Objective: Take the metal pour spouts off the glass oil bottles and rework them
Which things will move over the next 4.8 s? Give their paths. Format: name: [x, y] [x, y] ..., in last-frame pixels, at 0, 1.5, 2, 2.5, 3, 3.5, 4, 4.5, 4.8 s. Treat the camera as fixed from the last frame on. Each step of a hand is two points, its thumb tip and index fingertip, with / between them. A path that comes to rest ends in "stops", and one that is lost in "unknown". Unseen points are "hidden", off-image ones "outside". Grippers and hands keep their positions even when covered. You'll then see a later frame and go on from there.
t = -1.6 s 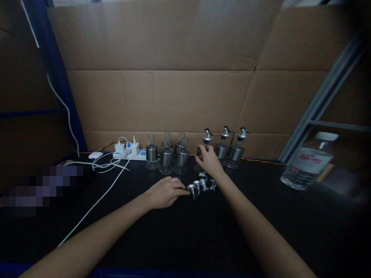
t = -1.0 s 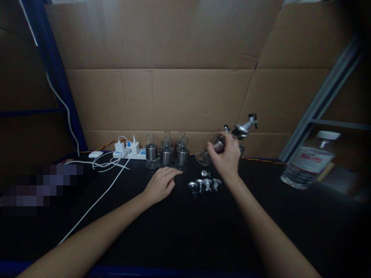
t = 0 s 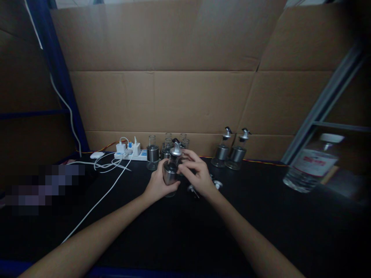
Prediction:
metal pour spout: [176, 149] [197, 163] [198, 164] [198, 164] [199, 164] [198, 165] [197, 164] [212, 152] [196, 166]
left hand: [178, 182]/[170, 160] [178, 186]/[177, 164] [177, 186]/[177, 164] [177, 186]/[177, 164] [177, 186]/[176, 164] [177, 185]/[176, 164] [179, 185]/[175, 163] [177, 182]/[170, 161] [178, 179]/[168, 159]
right hand: [181, 165]/[177, 171] [200, 149]/[201, 161] [204, 151]/[202, 162] [204, 152]/[201, 162] [205, 152]/[202, 162] [205, 152]/[202, 162] [204, 151]/[202, 161] [218, 142]/[217, 152] [195, 161]/[198, 165]

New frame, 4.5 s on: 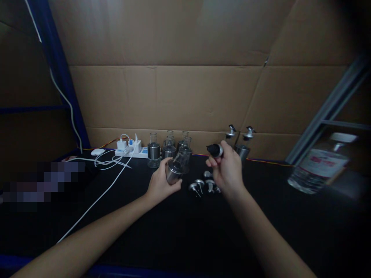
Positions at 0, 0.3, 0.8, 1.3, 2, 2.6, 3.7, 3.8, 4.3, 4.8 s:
glass oil bottle with steel sleeve: [174, 171] [173, 168] [175, 170] [174, 170] [176, 169] [230, 146] [201, 156] [200, 156] [197, 151] [196, 148]
metal pour spout: [217, 151] [199, 165] [192, 174] [193, 177] stops
left hand: [179, 181]/[172, 159] [180, 178]/[169, 157] [183, 187]/[173, 162] [182, 183]/[174, 165] [179, 178]/[172, 156] [181, 180]/[179, 158] unknown
right hand: [223, 139]/[222, 151] [197, 159]/[201, 164] [190, 176]/[190, 171] [192, 170]/[197, 175] [171, 181]/[172, 164] [211, 147]/[217, 141] [200, 158]/[209, 157] [201, 159]/[206, 162] [196, 163]/[197, 158] [196, 161]/[197, 154]

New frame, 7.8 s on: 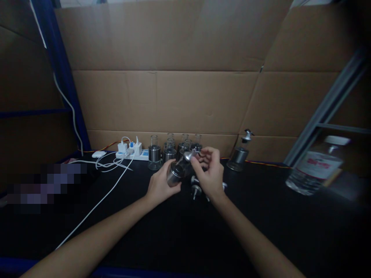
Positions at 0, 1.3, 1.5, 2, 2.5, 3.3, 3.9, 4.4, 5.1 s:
metal pour spout: [189, 156] [202, 166] [202, 166] [204, 164] [205, 165] [218, 159] [185, 180] [187, 186] [187, 186]
left hand: [179, 183]/[175, 160] [179, 187]/[182, 164] [180, 187]/[183, 164] [183, 186]/[184, 164] [183, 186]/[184, 164] [178, 180]/[174, 159] [177, 176]/[167, 158] [179, 180]/[170, 158] [181, 185]/[174, 160]
right hand: [192, 159]/[202, 152] [205, 153]/[205, 163] [204, 155]/[204, 162] [206, 149]/[206, 157] [208, 148]/[204, 155] [220, 148]/[219, 150] [182, 178]/[183, 178] [182, 179]/[180, 171] [177, 188]/[175, 167]

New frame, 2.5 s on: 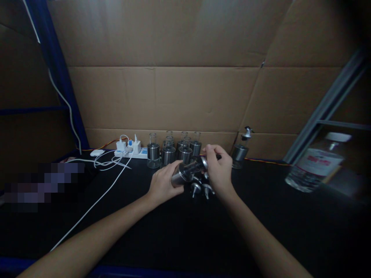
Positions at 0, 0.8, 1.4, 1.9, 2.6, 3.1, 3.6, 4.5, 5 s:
glass oil bottle with steel sleeve: [179, 175] [173, 170] [170, 167] [171, 169] [176, 175] [222, 148] [221, 156] [214, 157] [213, 157]
metal pour spout: [205, 162] [218, 157] [184, 178] [186, 184] stops
left hand: [182, 184]/[183, 162] [177, 178]/[173, 157] [176, 174]/[166, 156] [178, 178]/[168, 156] [180, 183]/[173, 158] [179, 177]/[176, 156] [180, 179]/[180, 160] [180, 181]/[182, 161] [180, 181]/[182, 162]
right hand: [207, 145]/[203, 152] [220, 146]/[219, 147] [181, 176]/[182, 176] [181, 177]/[179, 169] [176, 186]/[173, 165] [211, 151]/[226, 136] [213, 155]/[225, 150] [209, 155]/[215, 146] [216, 151]/[218, 160]

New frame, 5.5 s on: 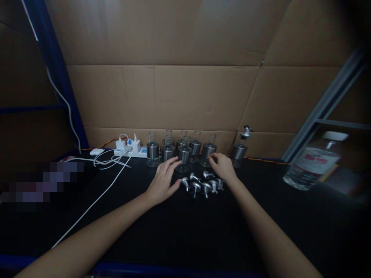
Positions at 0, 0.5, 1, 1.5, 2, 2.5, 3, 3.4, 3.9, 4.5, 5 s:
glass oil bottle with steel sleeve: [238, 151] [238, 151] [235, 150] [235, 153] [173, 166] [175, 171] [172, 168] [178, 175] stops
metal pour spout: [246, 132] [246, 132] [246, 132] [254, 135] [203, 133] [187, 143] [191, 148] [205, 164] [206, 164] [206, 165] [208, 161]
left hand: [180, 180]/[183, 162] [180, 181]/[184, 163] [180, 180]/[184, 163] [177, 177]/[181, 162] [170, 170]/[173, 157] [184, 188]/[177, 157] [178, 180]/[174, 155] [183, 186]/[184, 161] stops
right hand: [209, 157]/[208, 158] [225, 149]/[222, 148] [229, 151]/[233, 144] [232, 151]/[236, 143] [186, 154]/[187, 148] [175, 169]/[176, 167] [196, 153]/[207, 141] [204, 153]/[209, 161] [207, 149]/[210, 163] [211, 152]/[216, 167] [211, 146]/[213, 160]

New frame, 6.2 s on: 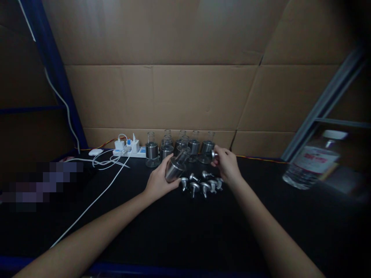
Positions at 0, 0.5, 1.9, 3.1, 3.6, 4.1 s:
glass oil bottle with steel sleeve: [173, 169] [173, 169] [175, 168] [206, 153] [203, 156] [202, 156]
metal pour spout: [213, 155] [194, 172] hidden [196, 175] stops
left hand: [180, 180]/[173, 155] [180, 179]/[173, 155] [176, 178]/[170, 156] [169, 168]/[168, 159] [169, 169]/[168, 161] [172, 172]/[172, 162]
right hand: [215, 146]/[216, 153] [194, 168]/[194, 168] [167, 180]/[171, 163] [199, 156]/[210, 147] [198, 156]/[207, 149] [197, 157]/[207, 148]

